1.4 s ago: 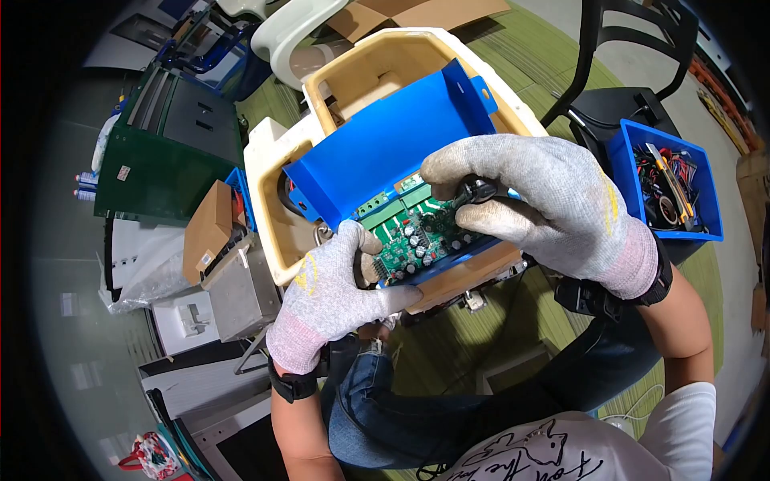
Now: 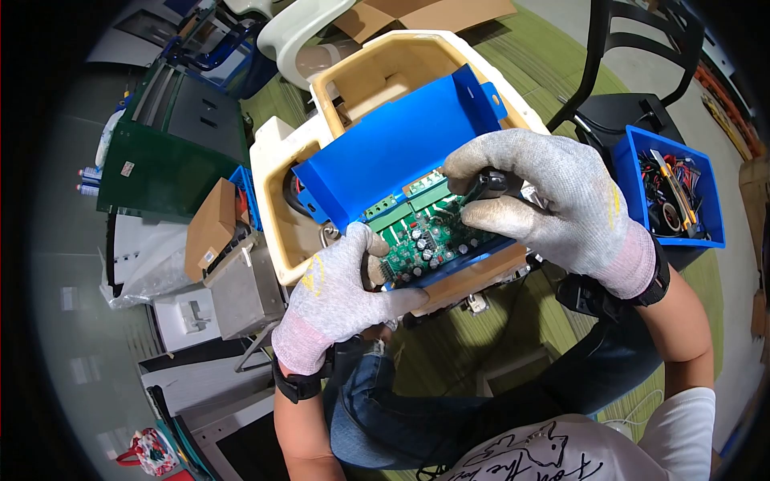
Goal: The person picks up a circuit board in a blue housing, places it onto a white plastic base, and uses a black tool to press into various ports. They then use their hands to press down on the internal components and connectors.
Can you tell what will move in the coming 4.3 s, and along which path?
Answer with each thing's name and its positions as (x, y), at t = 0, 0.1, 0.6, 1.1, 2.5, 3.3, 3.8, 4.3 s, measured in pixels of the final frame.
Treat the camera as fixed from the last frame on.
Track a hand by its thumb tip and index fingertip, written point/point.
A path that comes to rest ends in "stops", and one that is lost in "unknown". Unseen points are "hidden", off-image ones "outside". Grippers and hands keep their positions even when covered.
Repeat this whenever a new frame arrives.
blue housing with green circuit board: (410, 184) (411, 184) (411, 183) (412, 182) (412, 180) (404, 198) (409, 229) (418, 222)
black-handled screwdriver: (484, 185) (485, 184) (498, 170) (507, 167) (518, 143) (479, 166) hidden hidden
left hand: (420, 300)/(375, 258) (419, 300)/(374, 255) (419, 300)/(372, 253) (419, 300)/(374, 253) (418, 299)/(372, 254) (420, 301)/(376, 252) (419, 270)/(375, 246) (417, 263)/(370, 241)
right hand: (467, 218)/(460, 173) (467, 221)/(466, 173) (462, 200)/(478, 159) (460, 182)/(482, 159) (475, 143)/(488, 145) (446, 162)/(469, 152) (412, 198)/(446, 184) (461, 227)/(479, 191)

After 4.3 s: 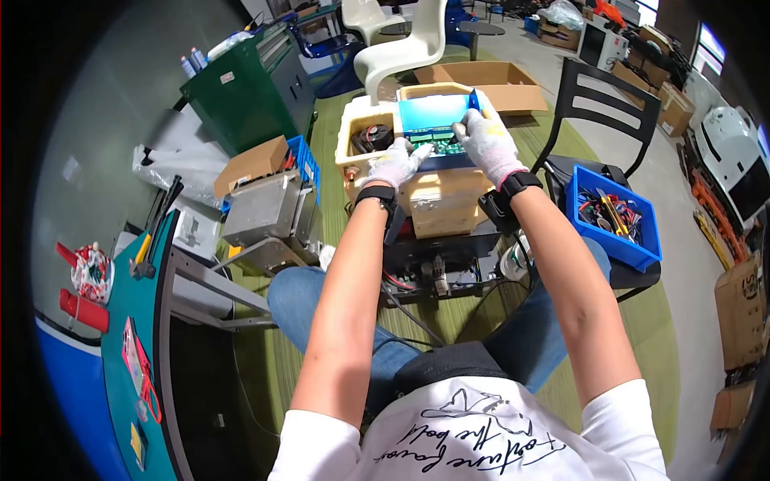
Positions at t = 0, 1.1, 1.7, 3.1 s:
black-handled screwdriver: hidden hidden (480, 102) (482, 119)
left hand: (430, 150)/(407, 149) (418, 151)/(409, 150) (414, 148)/(411, 145) (413, 145)/(410, 144)
right hand: (455, 124)/(465, 123) (467, 118)/(478, 122) (468, 101)/(477, 101) (467, 118)/(474, 121)

